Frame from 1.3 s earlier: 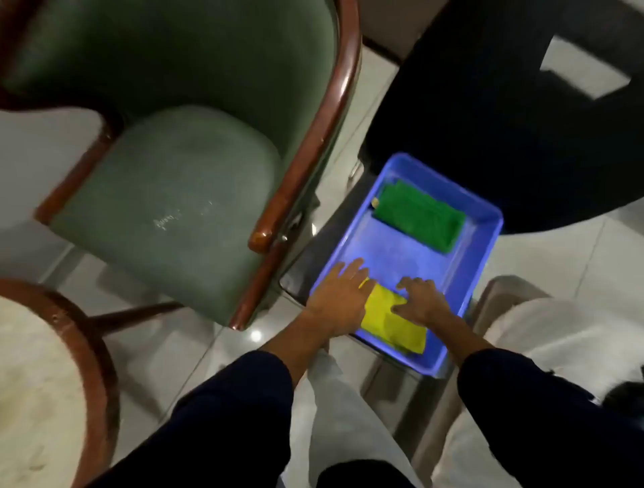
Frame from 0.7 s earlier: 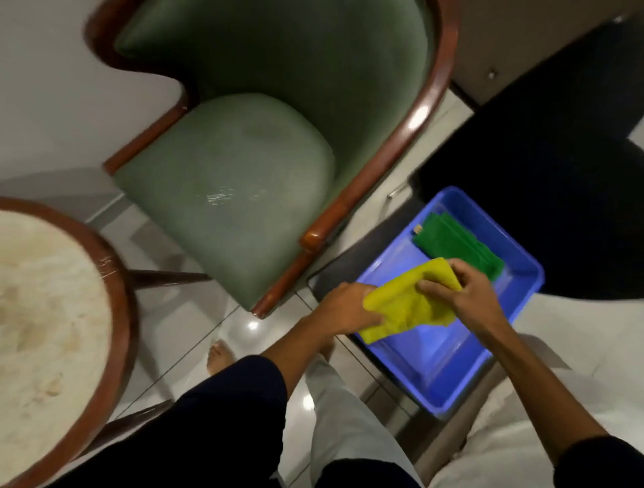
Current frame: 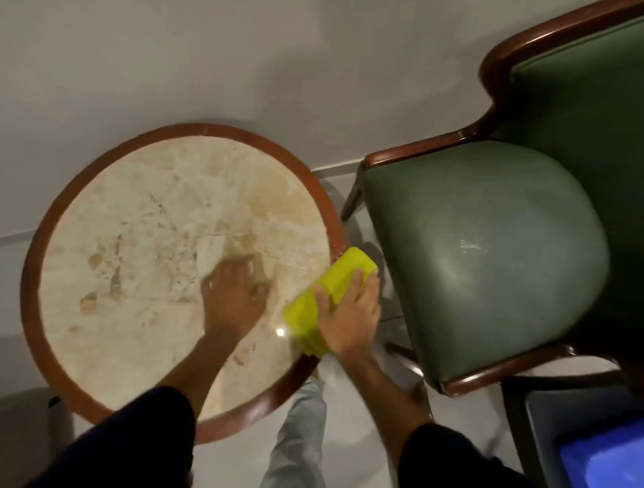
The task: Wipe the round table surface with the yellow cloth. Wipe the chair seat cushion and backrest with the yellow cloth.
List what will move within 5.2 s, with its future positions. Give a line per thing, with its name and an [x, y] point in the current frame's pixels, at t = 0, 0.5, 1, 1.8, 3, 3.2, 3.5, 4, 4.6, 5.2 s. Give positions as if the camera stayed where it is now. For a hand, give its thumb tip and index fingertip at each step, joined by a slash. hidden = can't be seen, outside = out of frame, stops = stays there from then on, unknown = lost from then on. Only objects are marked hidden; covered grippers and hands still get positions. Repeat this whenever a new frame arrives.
yellow cloth: [326, 298] [269, 191] [305, 185] [326, 319] [465, 205] [419, 220] [567, 301] [436, 240] outside outside
left hand: [260, 279]/[243, 257] [214, 252]/[197, 229] [213, 252]/[198, 227] [310, 303]/[298, 282] [361, 233]/[349, 216] [361, 230]/[349, 216] [362, 230]/[350, 217] [387, 225]/[372, 216] outside outside
right hand: [319, 289]/[360, 272] [244, 203]/[260, 176] [280, 189]/[301, 165] [342, 337]/[359, 333] [437, 202]/[457, 186] [402, 261]/[402, 232] [539, 298]/[565, 292] [423, 255]/[420, 236] outside outside

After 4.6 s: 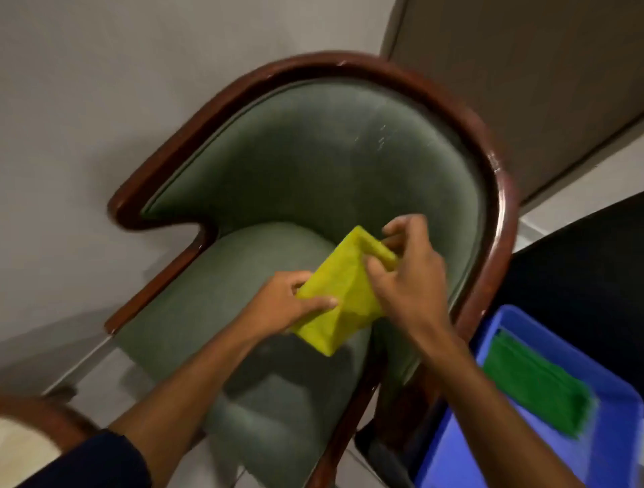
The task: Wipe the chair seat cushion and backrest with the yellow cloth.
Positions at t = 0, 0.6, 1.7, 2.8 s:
yellow cloth: [345, 290] [456, 143] [446, 152] outside
left hand: [348, 301]/[341, 293] [254, 157]/[231, 106] [254, 150]/[211, 104] outside/[376, 409]
right hand: [381, 248]/[394, 226] [441, 132]/[480, 101] [435, 190]/[426, 159] outside/[398, 439]

